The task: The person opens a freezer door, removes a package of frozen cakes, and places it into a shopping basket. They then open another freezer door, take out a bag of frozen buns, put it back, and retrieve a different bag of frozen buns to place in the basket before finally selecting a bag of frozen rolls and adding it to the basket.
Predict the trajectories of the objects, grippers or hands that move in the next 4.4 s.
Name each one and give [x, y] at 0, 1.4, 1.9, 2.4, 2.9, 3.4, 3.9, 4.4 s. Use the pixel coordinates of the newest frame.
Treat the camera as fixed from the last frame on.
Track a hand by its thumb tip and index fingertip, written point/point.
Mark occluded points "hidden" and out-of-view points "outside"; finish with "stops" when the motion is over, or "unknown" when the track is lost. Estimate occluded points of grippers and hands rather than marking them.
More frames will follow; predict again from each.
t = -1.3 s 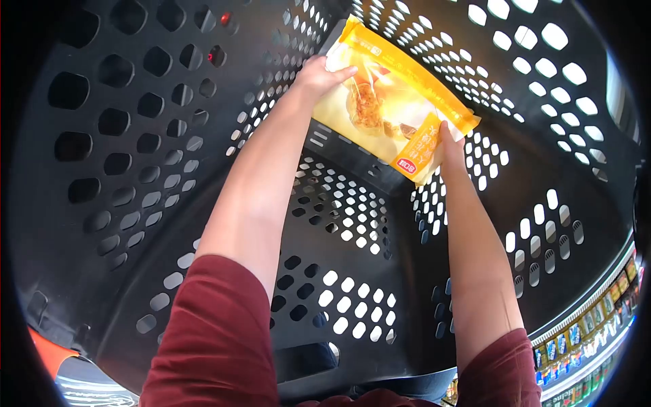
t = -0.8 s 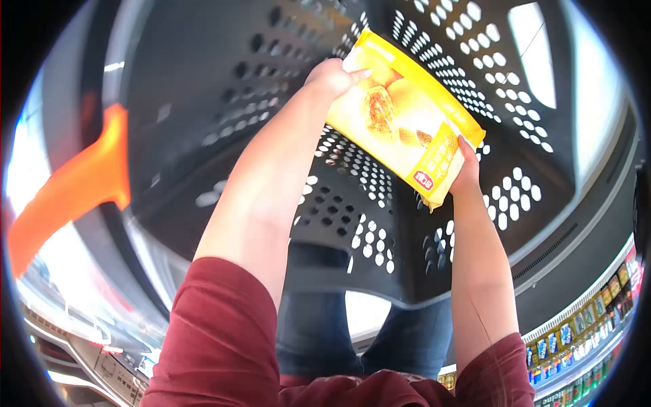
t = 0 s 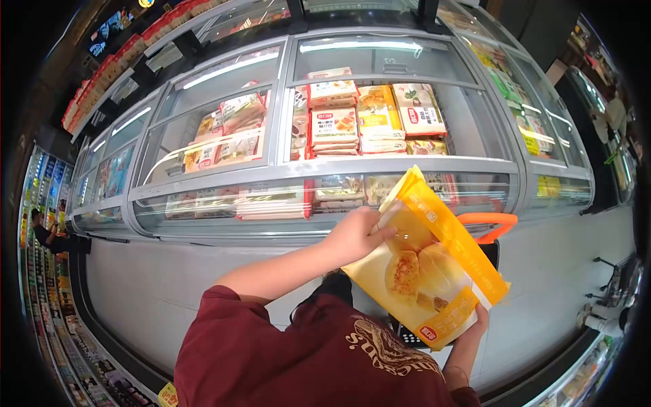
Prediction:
yellow bag of frozen buns: [427, 265] [404, 109] [386, 98] [380, 99] stops
sliding glass freezer door: [387, 61] [387, 61] [387, 61] [387, 61] [387, 61] [365, 29] [387, 70] [393, 105]
left hand: [395, 233]/[377, 231] [371, 91]/[369, 95] [372, 99]/[374, 103] [369, 106]/[360, 107] [380, 103]/[383, 97] [341, 77]/[333, 66] unknown
right hand: [480, 307]/[475, 286] [424, 111]/[421, 113] [397, 118]/[395, 119] [390, 117]/[386, 119] [389, 97]/[384, 103] [389, 66]/[390, 65] [401, 102]/[401, 98] [408, 137]/[411, 131]

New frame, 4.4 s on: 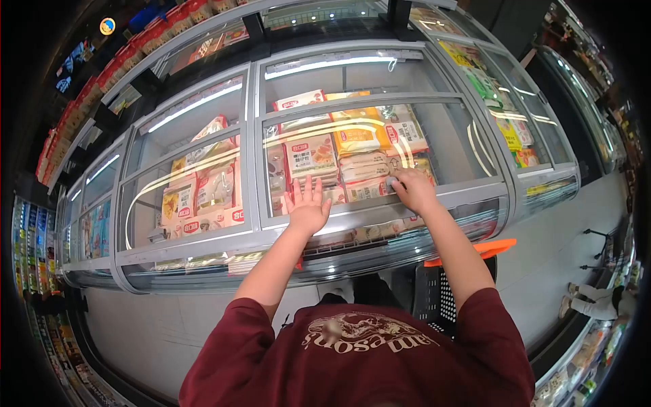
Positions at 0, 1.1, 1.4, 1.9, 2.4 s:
sliding glass freezer door: [376, 155] [398, 152] [413, 148] stops
black shopping basket with orange handle: [448, 295] [492, 305] [513, 304] [533, 297] [558, 307]
left hand: [329, 201]/[318, 180] [328, 201]/[319, 179] [327, 201]/[319, 179] [338, 187]/[321, 179] [458, 265]/[448, 252]
right hand: [394, 184]/[396, 175] [465, 273]/[465, 274] [476, 319]/[478, 313] [521, 328]/[523, 325] [559, 302]/[560, 302]

